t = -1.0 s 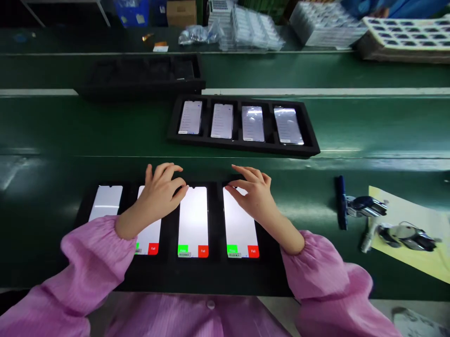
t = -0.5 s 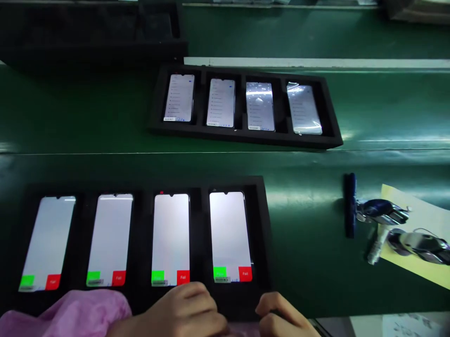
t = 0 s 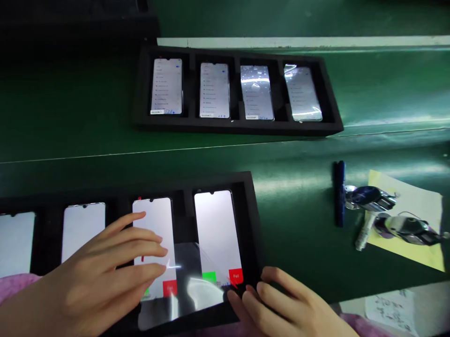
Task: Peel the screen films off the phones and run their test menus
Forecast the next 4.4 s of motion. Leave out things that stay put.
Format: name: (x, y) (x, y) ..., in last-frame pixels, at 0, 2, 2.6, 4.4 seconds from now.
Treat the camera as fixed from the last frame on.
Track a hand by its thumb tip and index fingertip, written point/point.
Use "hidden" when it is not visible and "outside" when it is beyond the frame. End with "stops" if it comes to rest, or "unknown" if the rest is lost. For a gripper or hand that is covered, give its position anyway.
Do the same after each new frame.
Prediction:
clear screen film with label: (191, 281) (204, 224) stops
clear screen film with label: (155, 239) (118, 281) (147, 257) (187, 231)
clear screen film with label: (83, 229) (83, 229) (83, 229) (47, 299)
left hand: (139, 266)/(165, 272) (40, 290)/(57, 301) (58, 211)/(76, 200) outside
right hand: (248, 311)/(229, 301) (155, 318)/(144, 315) (152, 245)/(150, 255) (72, 326)/(76, 321)

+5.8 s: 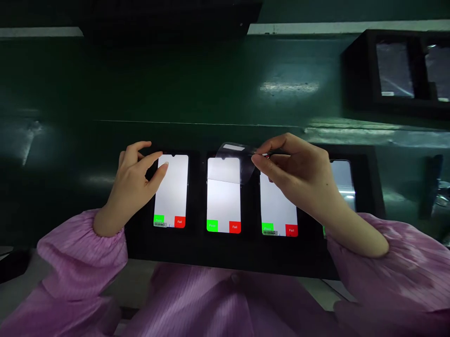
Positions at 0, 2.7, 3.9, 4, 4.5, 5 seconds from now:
clear screen film with label: (234, 164) (216, 198) stops
clear screen film with label: (171, 192) hidden (162, 165) (159, 177) (160, 197) (160, 197)
left hand: (165, 166)/(163, 156) (142, 159)/(147, 149) (145, 228)/(159, 213) (133, 233)/(148, 219) (148, 242)/(156, 227) (178, 240)/(185, 229)

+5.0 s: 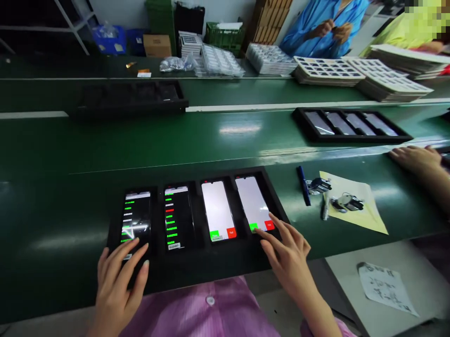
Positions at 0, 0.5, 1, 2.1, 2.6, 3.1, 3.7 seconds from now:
left hand: (141, 265)/(146, 247) (191, 256)/(197, 240) (143, 245)/(143, 227) (147, 210)/(140, 193) (107, 232)/(95, 216) (158, 238)/(156, 220) (97, 271)/(104, 255)
right hand: (271, 238)/(260, 228) (270, 217)/(263, 205) (239, 201)/(235, 194) (215, 210)/(212, 198) (251, 225)/(249, 211) (218, 225)/(217, 207) (250, 243)/(246, 230)

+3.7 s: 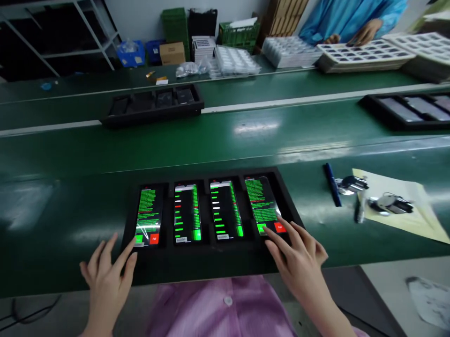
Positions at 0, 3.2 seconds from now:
left hand: (129, 257)/(133, 244) (144, 252)/(144, 236)
right hand: (272, 242)/(266, 229) (278, 232)/(272, 220)

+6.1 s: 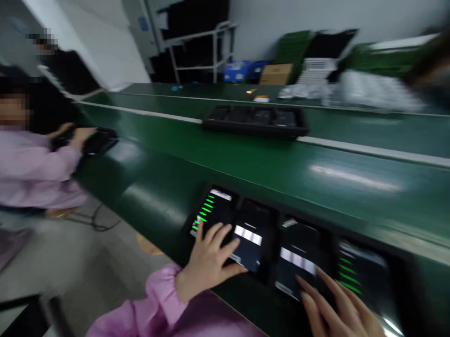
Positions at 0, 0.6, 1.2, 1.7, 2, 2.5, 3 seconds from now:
left hand: (246, 269)/(239, 240) (238, 261)/(238, 240) (237, 258)/(237, 240) (223, 255)/(217, 225) (216, 259)/(215, 233) (228, 260)/(226, 234) (219, 250)/(217, 224)
right hand: (303, 295)/(299, 277) (332, 286)/(323, 271) (366, 306)/(353, 292) outside outside/(383, 336) (308, 299)/(301, 280) (333, 316)/(325, 287)

